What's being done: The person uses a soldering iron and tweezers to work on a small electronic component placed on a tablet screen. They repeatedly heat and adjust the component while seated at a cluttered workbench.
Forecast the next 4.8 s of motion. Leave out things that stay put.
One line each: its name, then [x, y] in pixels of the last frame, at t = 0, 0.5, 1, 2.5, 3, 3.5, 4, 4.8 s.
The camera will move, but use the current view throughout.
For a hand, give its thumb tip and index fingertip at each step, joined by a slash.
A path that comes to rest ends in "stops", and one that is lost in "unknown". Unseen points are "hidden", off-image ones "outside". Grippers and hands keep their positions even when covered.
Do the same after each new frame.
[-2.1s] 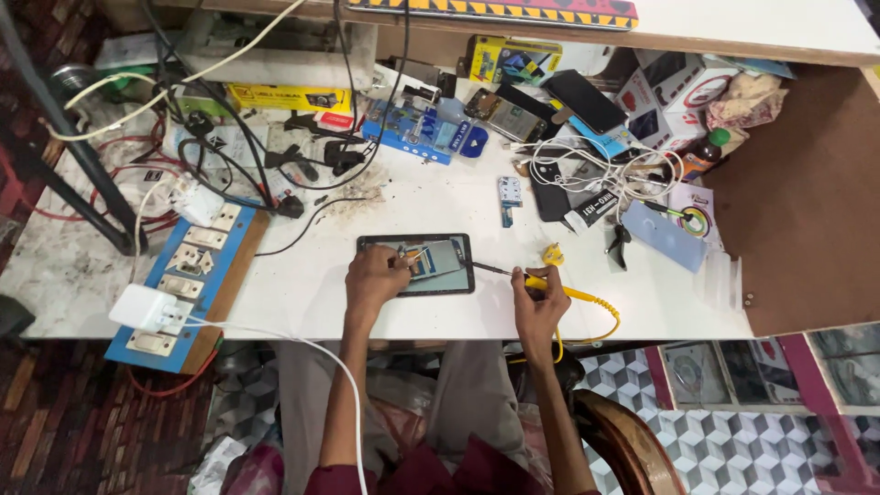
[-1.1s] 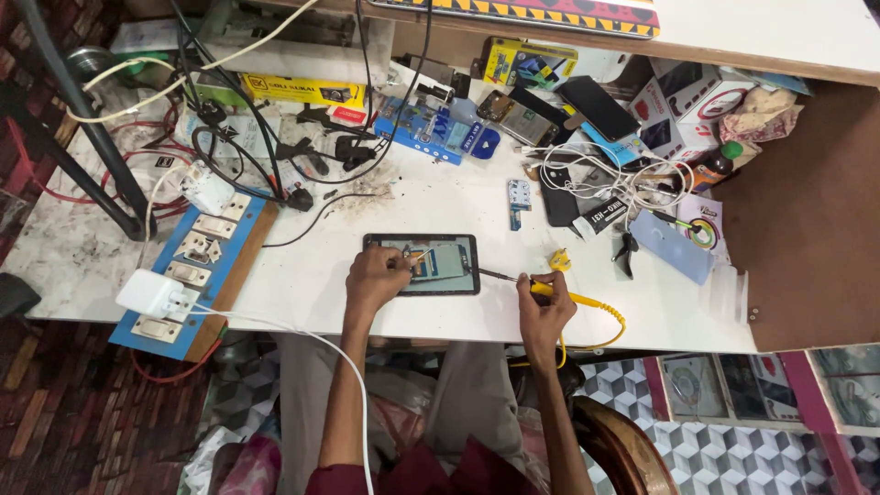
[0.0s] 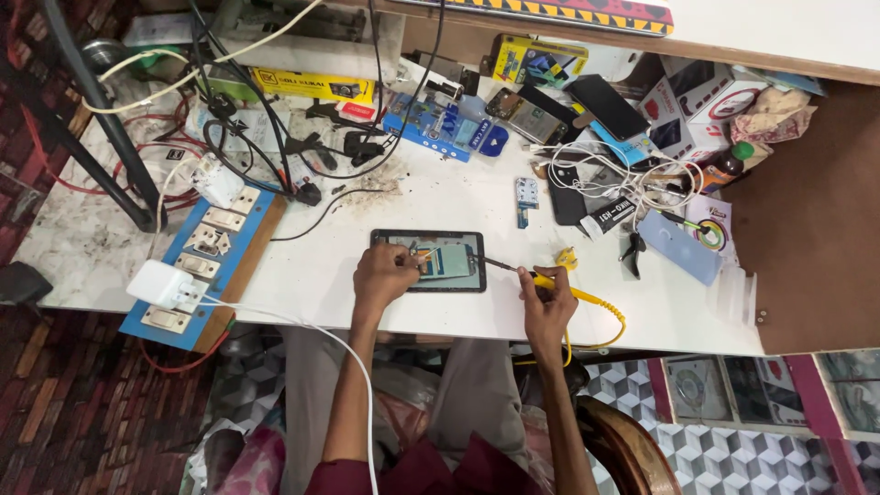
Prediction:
metal tweezers: [411, 250] [407, 248] [410, 248] [419, 244] [418, 242] [418, 243] [425, 243] [428, 242]

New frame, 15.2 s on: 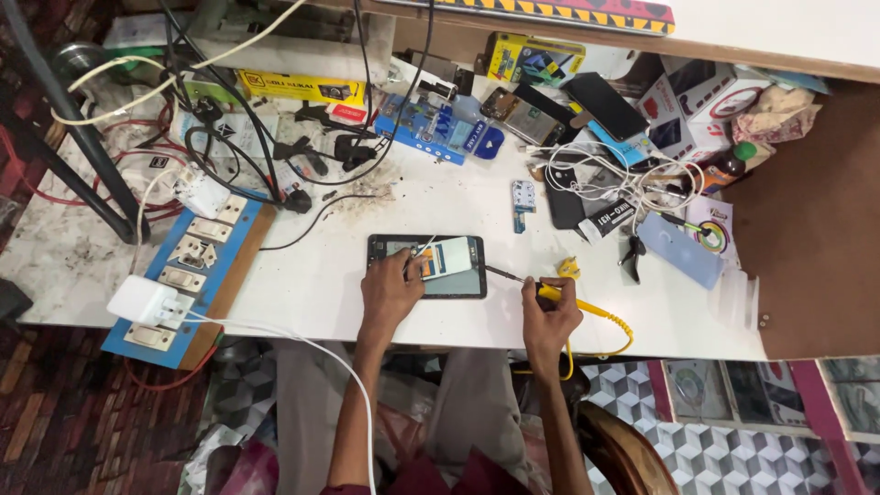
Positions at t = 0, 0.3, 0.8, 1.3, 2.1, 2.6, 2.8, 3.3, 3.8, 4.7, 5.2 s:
right hand: [530, 280]/[541, 286] [531, 279]/[543, 286] [530, 282]/[542, 287] [529, 274]/[542, 279] [529, 273]/[540, 277] [528, 276]/[541, 284] [529, 277]/[542, 279] [517, 275]/[533, 274] [516, 277]/[532, 276] [508, 280]/[523, 280] [519, 288]/[532, 292]

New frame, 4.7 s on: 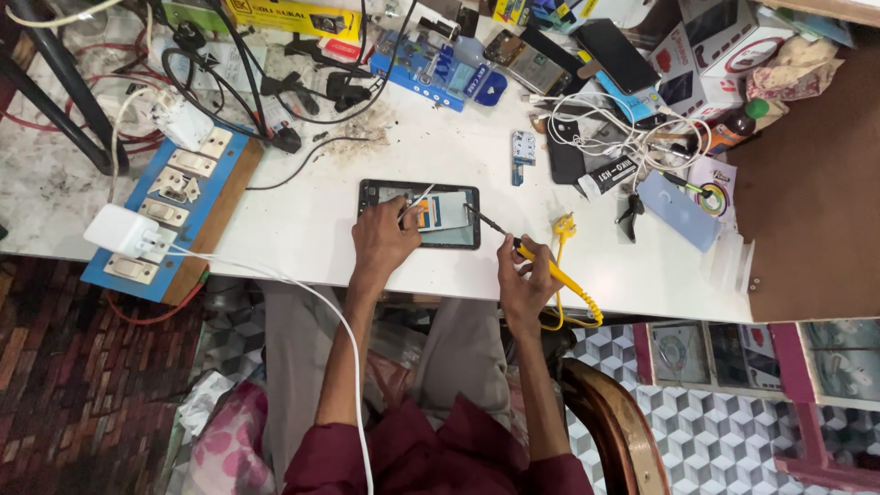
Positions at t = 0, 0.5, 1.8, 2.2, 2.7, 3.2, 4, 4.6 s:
yellow soldering iron: [524, 252] [530, 257] [536, 242] [535, 244] [534, 251] [535, 249] [524, 239] [545, 232]
small phone display panel with orange flex cable: [441, 210] [440, 212] [442, 219] [444, 220] [450, 220] [459, 225] [460, 220] [475, 228]
metal tweezers: [419, 198] [415, 201] [422, 202] [419, 203] [431, 202] [437, 209] [436, 221] [428, 225]
left hand: [417, 209]/[406, 214] [414, 209]/[403, 217] [413, 214]/[407, 233] [413, 213]/[417, 216] [425, 207]/[426, 213] [429, 216]/[430, 227] [429, 221]/[438, 241] [440, 234]/[435, 244]
right hand: [506, 239]/[521, 240] [516, 248]/[529, 252] [520, 233]/[536, 237] [519, 235]/[533, 238] [517, 243]/[532, 246] [516, 239]/[532, 240] [507, 230]/[523, 235] [527, 228]/[547, 216]

